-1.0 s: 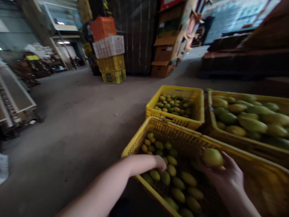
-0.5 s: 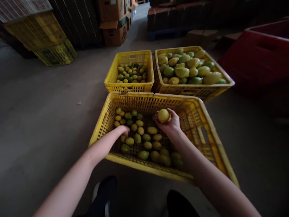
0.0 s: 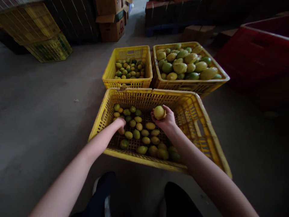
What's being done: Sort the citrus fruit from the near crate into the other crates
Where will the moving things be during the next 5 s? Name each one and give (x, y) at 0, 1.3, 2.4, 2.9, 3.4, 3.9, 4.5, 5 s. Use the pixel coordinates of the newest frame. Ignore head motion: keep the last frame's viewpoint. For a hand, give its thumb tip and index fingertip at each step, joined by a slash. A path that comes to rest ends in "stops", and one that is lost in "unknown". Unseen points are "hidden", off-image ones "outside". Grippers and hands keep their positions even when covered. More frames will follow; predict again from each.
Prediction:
large yellow lemon: (159, 112) (155, 111) (153, 111) (157, 112) (157, 107) (157, 105) (157, 104) (156, 103)
small yellow-green lemon: hidden (130, 106) (130, 106) (130, 106) (129, 102) (128, 101) (129, 97) (127, 99)
right hand: (162, 106)/(159, 107) (158, 105)/(154, 103) (157, 106)/(151, 103) (160, 105)/(153, 103) (161, 102)/(161, 102) (161, 105)/(160, 102) (159, 105)/(159, 104) (161, 105)/(158, 101)

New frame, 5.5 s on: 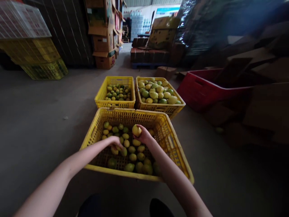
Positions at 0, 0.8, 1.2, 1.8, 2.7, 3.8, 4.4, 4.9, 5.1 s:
large yellow lemon: (136, 130) (135, 133) (144, 108) (153, 80) hidden hidden hidden hidden hidden
green lemon: hidden hidden hidden hidden hidden hidden (146, 130) (138, 119) (134, 123)
large yellow-green lemon: hidden hidden hidden hidden hidden hidden hidden (120, 119) (116, 124)
left hand: (126, 128)/(124, 134) (101, 119)/(97, 117) (101, 119)/(100, 119) (101, 120)/(100, 119) (100, 118)/(96, 116) (116, 131)/(116, 128) (123, 131)/(118, 128) (117, 113)/(124, 115) (114, 118)/(118, 118)

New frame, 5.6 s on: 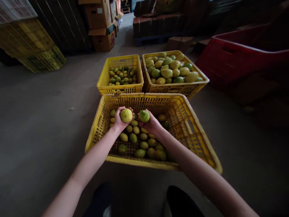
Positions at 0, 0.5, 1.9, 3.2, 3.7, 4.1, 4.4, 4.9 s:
green lemon: (144, 116) (142, 109) (126, 112) (126, 112) (124, 112) (127, 114) (125, 115) (127, 113)
large yellow-green lemon: (126, 116) (130, 119) (149, 117) (150, 118) (148, 119) (148, 118) (149, 119) (145, 115)
left hand: (125, 108)/(129, 108) (129, 111)/(135, 104) (123, 107)/(128, 104) (121, 108)/(126, 105) (120, 106)/(126, 106) (124, 109)/(130, 107) stops
right hand: (145, 109)/(140, 114) (141, 111)/(147, 111) (151, 109)/(147, 111) (153, 112)/(151, 113) (152, 114)/(150, 114) (152, 112)/(150, 113) (152, 114)/(147, 114) (150, 111)/(146, 110)

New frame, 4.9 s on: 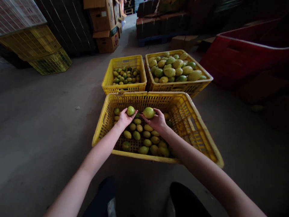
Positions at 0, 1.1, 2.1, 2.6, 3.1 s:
green lemon: (131, 111) (133, 105) (127, 110) (128, 114) (129, 114)
left hand: (127, 108)/(132, 106) (132, 106)/(132, 103) (124, 109)/(129, 106) (123, 110)/(130, 112) (124, 110)/(132, 112)
right hand: (153, 109)/(149, 108) (149, 106)/(148, 108) (158, 109)/(154, 109) (159, 111)/(152, 112) (160, 111)/(152, 111)

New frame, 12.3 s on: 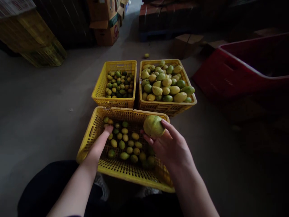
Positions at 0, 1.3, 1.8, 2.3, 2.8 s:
large yellow-green lemon: (154, 127) (91, 173) (117, 166) (124, 167) (129, 152)
medium yellow-green lemon: hidden (65, 156) (76, 156) (94, 159) (93, 141)
left hand: (119, 125)/(118, 128) (51, 163)/(68, 136) (70, 168)/(80, 138) (100, 176)/(95, 148) (84, 133)/(99, 145)
right hand: (159, 120)/(153, 120) (77, 186)/(102, 153) (109, 180)/(126, 157) (113, 180)/(133, 155) (137, 139)/(119, 151)

